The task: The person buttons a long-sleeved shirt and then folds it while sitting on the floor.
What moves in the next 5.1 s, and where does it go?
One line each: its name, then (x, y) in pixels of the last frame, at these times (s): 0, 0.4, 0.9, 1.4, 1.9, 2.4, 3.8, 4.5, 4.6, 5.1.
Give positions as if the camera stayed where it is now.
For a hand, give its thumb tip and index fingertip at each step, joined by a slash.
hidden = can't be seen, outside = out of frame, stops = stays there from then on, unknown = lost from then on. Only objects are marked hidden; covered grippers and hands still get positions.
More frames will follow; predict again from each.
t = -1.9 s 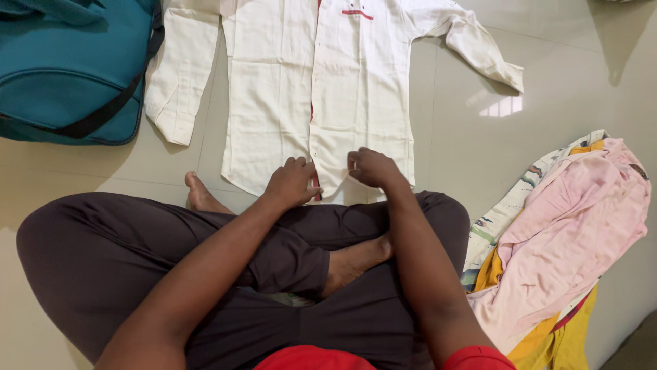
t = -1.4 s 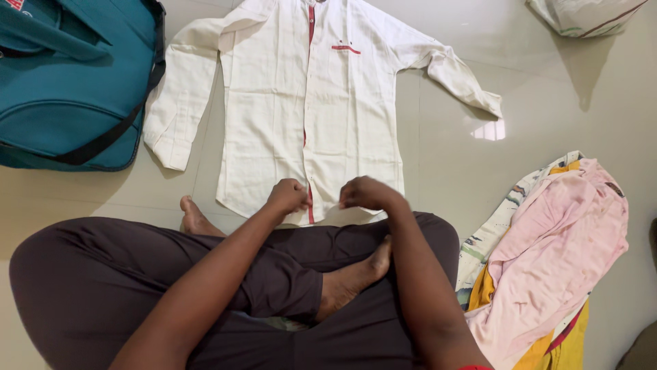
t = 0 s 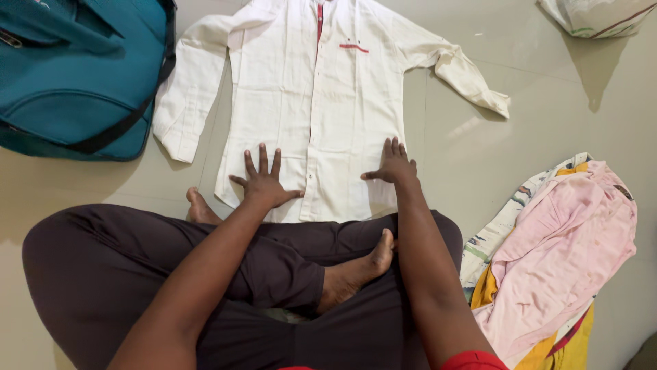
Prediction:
white long-sleeved shirt with red trim: (314, 105) (315, 113) (317, 105) (320, 113) (320, 113) (314, 112) (320, 120) (319, 115) stops
left hand: (303, 194)/(277, 148) (320, 181)/(307, 150) (326, 208)/(321, 168) (285, 180)/(266, 144) (298, 152)/(283, 138) (306, 131)/(304, 131) (317, 156)/(314, 157) (316, 156)/(312, 156) (315, 156)/(312, 156) (314, 152)/(312, 147)
right hand: (362, 181)/(390, 139) (352, 166)/(371, 137) (344, 169)/(361, 137) (357, 171)/(381, 140) (349, 151)/(358, 142) (313, 154)/(313, 152) (328, 160)/(323, 155) (321, 161)/(322, 157) (320, 161)/(321, 158) (325, 159)/(328, 149)

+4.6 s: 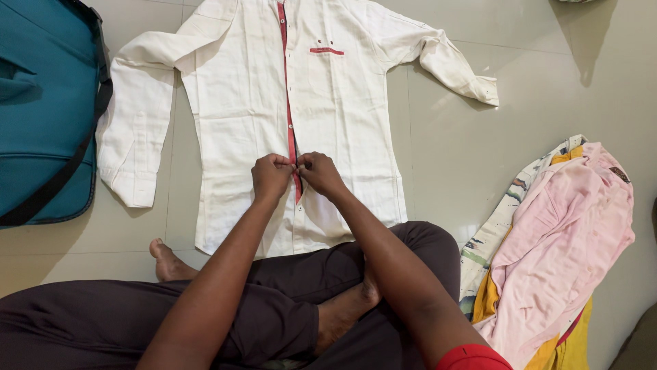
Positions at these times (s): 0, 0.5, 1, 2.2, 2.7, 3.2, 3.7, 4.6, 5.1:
right hand: (299, 171)/(300, 166) (304, 169)/(306, 156) (301, 167)/(303, 170) (300, 165)/(300, 166) (299, 164)/(300, 165) (302, 163)/(299, 164) (301, 165)/(301, 165) (298, 170)/(303, 165) (285, 215)/(294, 205)

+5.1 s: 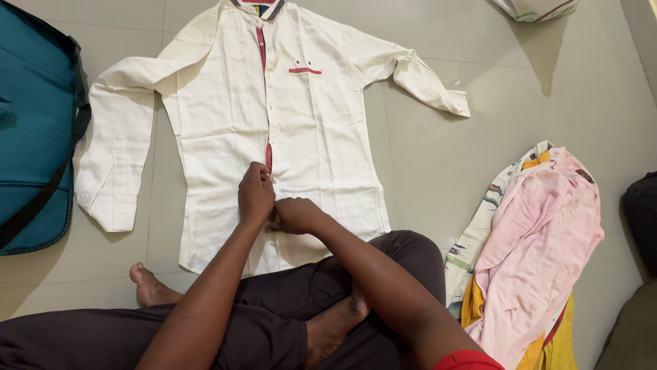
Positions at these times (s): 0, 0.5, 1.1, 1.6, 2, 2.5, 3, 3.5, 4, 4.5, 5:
white long-sleeved shirt with red trim: (270, 137) (270, 140) (272, 142) (276, 154) stops
left hand: (270, 179)/(265, 172) (258, 180)/(233, 153) (262, 183)/(236, 151) (270, 198)/(244, 161) (276, 202)/(255, 163) (269, 177)/(262, 166) (264, 172)/(264, 168) (278, 177)/(274, 174) (278, 175)/(276, 175) (279, 174)/(267, 167) (278, 172)/(270, 166)
right hand: (269, 232)/(278, 221) (309, 176)/(322, 147) (312, 173)/(331, 139) (310, 187)/(326, 152) (296, 193)/(307, 150) (282, 172)/(286, 167) (288, 174)/(287, 167) (288, 172)/(289, 163) (295, 176)/(285, 170) (292, 179)/(281, 167) (285, 171)/(283, 165)

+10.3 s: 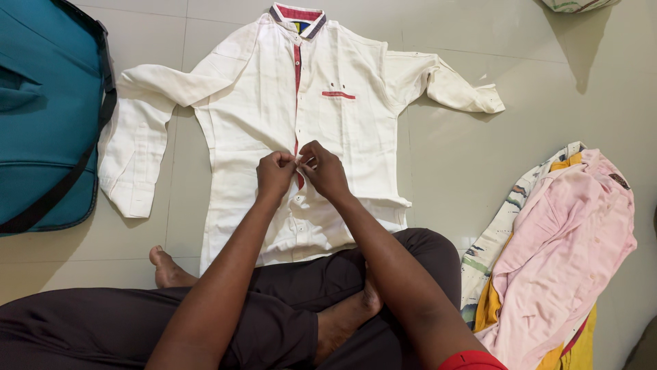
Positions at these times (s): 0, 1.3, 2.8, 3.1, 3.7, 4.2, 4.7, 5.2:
white long-sleeved shirt with red trim: (298, 150) (296, 152) (296, 177) (295, 189) (296, 188) stops
left hand: (297, 160)/(295, 159) (282, 159)/(281, 147) (278, 196)/(250, 154) (278, 173)/(265, 158) (284, 164)/(282, 160) (295, 172)/(294, 168) (296, 168)/(294, 168) (300, 168)/(288, 157)
right hand: (300, 166)/(305, 153) (291, 201)/(291, 190) (321, 195)/(338, 147) (310, 165)/(317, 159) (302, 171)/(305, 161) (304, 168)/(307, 160) (314, 171)/(304, 164) (310, 174)/(302, 165)

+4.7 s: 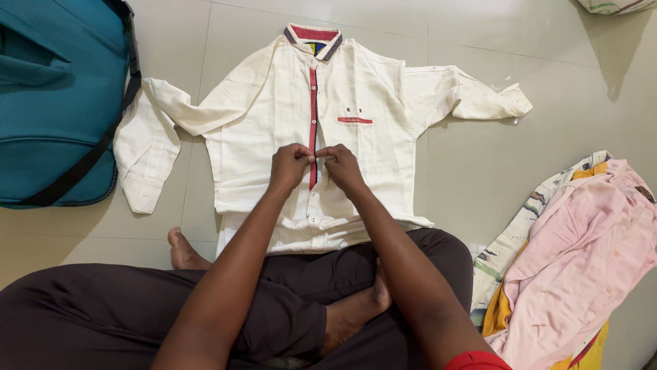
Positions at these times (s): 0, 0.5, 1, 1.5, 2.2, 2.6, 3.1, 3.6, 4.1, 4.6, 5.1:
left hand: (312, 158)/(310, 158) (316, 159)/(305, 147) (311, 159)/(306, 151) (314, 159)/(314, 154) (315, 158)/(314, 155) (315, 155)/(313, 154) (316, 154)/(312, 154) (315, 151)/(313, 152) (312, 149)/(308, 146) (306, 150)/(301, 141) (303, 155)/(274, 121)
right hand: (330, 163)/(320, 155) (326, 165)/(318, 156) (325, 157)/(320, 154) (320, 158)/(321, 150) (322, 157)/(326, 147) (321, 155)/(325, 146) (322, 153)/(325, 146) (319, 156)/(324, 144) (316, 154)/(321, 141) (315, 164)/(322, 157) (328, 175)/(329, 158)

